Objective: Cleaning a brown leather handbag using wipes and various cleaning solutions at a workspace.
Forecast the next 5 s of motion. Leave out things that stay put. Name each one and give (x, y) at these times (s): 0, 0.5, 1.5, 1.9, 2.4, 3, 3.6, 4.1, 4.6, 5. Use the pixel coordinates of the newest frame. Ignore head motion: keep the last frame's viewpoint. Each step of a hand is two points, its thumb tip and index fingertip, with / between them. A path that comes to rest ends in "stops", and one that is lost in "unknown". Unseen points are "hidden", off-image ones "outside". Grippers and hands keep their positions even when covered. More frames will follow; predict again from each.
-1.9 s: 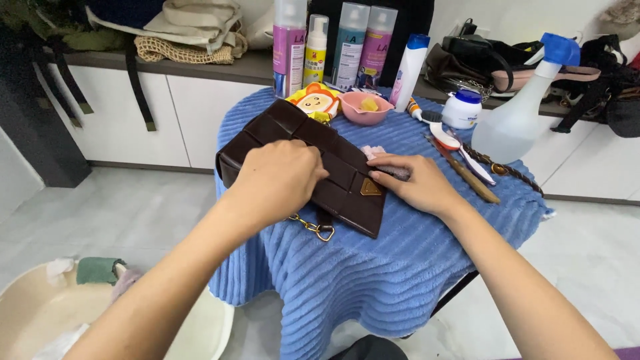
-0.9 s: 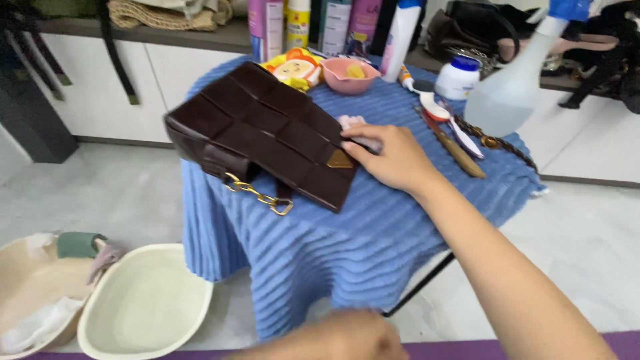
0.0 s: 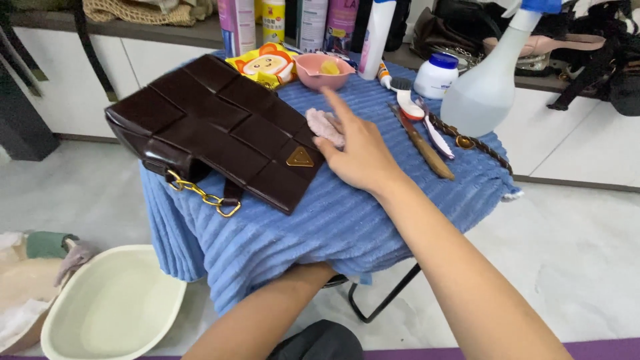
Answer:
dark brown leather handbag: (215, 132) (215, 132) (208, 135) (163, 125) (120, 128) (120, 128) (157, 118) (161, 131) stops
pink and grey cloth: (325, 128) (433, 87) (287, 142) (336, 135) (282, 141) (268, 144) (283, 192) (298, 171) (364, 167) (275, 165)
left hand: (366, 295)/(366, 287) (340, 353)/(333, 341) (247, 146)/(259, 124) (231, 139)/(255, 114) (236, 95)/(236, 123) (225, 91)/(243, 80) (230, 135)/(260, 123) (232, 137)/(261, 124) (227, 135)/(257, 126) (225, 138)/(246, 127)
right hand: (319, 142)/(323, 89) (474, 82)/(459, 96) (297, 154)/(279, 150) (317, 90)/(315, 90) (271, 125)/(275, 137) (263, 128)/(277, 138) (278, 220)/(279, 176) (308, 189)/(310, 200) (391, 145)/(354, 134) (296, 196)/(287, 162)

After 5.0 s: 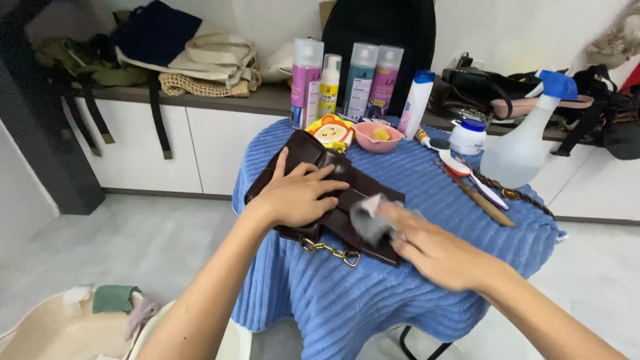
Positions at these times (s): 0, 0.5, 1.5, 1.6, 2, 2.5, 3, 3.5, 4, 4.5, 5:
pink and grey cloth: (372, 218) (369, 202) (387, 242) (428, 230) (393, 196) (403, 208) (368, 195) (379, 199) (360, 206) (350, 238) (403, 156)
left hand: (338, 199)/(341, 188) (333, 199)/(340, 190) (321, 189)/(332, 166) (322, 191)/(334, 172) (333, 194)/(336, 175) (340, 192)/(337, 179) (325, 189)/(337, 152) (325, 187)/(341, 159) (324, 190)/(336, 172) stops
right hand: (398, 243)/(378, 215) (392, 212)/(372, 199) (400, 227)/(381, 233) (442, 185)/(435, 202) (394, 213)/(379, 193) (413, 200)/(422, 233) (375, 203)/(363, 188) (389, 210)/(368, 203) (384, 226)/(358, 215) (383, 251)/(351, 250) (418, 175)/(410, 145)

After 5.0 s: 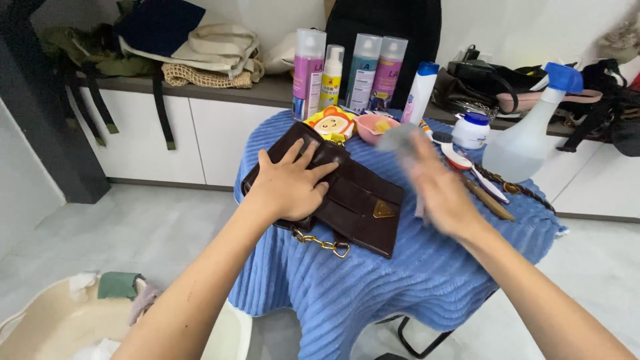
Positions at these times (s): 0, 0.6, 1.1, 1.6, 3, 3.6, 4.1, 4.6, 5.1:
pink and grey cloth: (402, 148) (374, 185) (370, 211) (385, 214) (371, 207) (396, 224) (370, 216) (392, 222) (393, 226)
left hand: (325, 182)/(332, 167) (327, 185)/(331, 169) (328, 185)/(330, 168) (330, 186)/(330, 169) (365, 249)/(349, 196) (363, 251)/(348, 195) (360, 250)/(346, 195) (363, 256)/(350, 192) (357, 260)/(343, 195)
right hand: (416, 168)/(409, 137) (377, 214)/(359, 199) (377, 210)/(362, 204) (371, 192)/(376, 205) (385, 213)/(380, 203) (358, 223)/(377, 232) (361, 225)/(371, 209) (374, 182)/(353, 169) (311, 194)/(331, 172)

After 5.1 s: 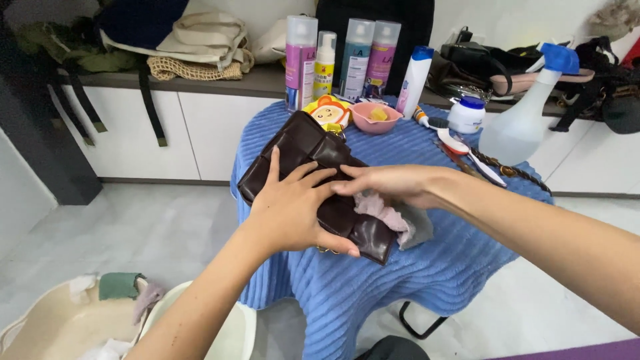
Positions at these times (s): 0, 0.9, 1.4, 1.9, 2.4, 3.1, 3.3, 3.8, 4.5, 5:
pink and grey cloth: (394, 217) (413, 206) (385, 229) (522, 195) (386, 235) (371, 233) (383, 228) (377, 210) (370, 206) (370, 207)
left hand: (360, 252)/(343, 187) (363, 253)/(347, 187) (312, 203)/(318, 185) (316, 209)/(316, 189) (315, 209)/(317, 193) (319, 211)/(309, 198) (325, 212)/(311, 213) (305, 186)/(304, 189) (303, 192)/(312, 182) (302, 196)/(303, 200)
right hand: (312, 189)/(329, 165) (421, 164)/(414, 151) (372, 294)/(367, 239) (555, 170)/(531, 168) (389, 267)/(386, 233) (375, 290)/(362, 224) (372, 301)/(355, 219) (336, 301)/(304, 220) (324, 293)/(290, 236) (319, 299)/(290, 237)

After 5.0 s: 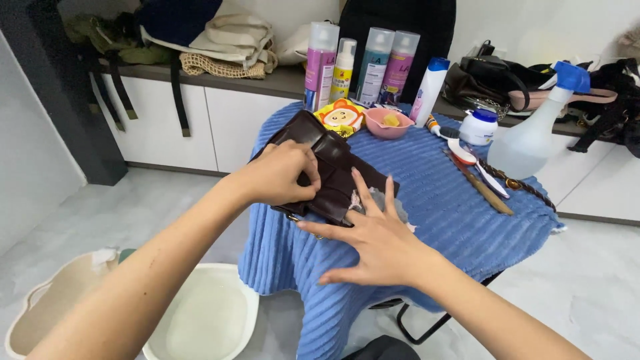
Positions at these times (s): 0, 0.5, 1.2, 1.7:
pink and grey cloth: (376, 203) (377, 203) (350, 199) (249, 105)
left hand: (313, 189)/(314, 193) (312, 194)/(319, 190) (297, 160)/(297, 154) (243, 72)/(243, 71)
right hand: (321, 283)/(300, 224) (324, 284)/(298, 225) (368, 179)/(354, 157) (362, 191)/(354, 160)

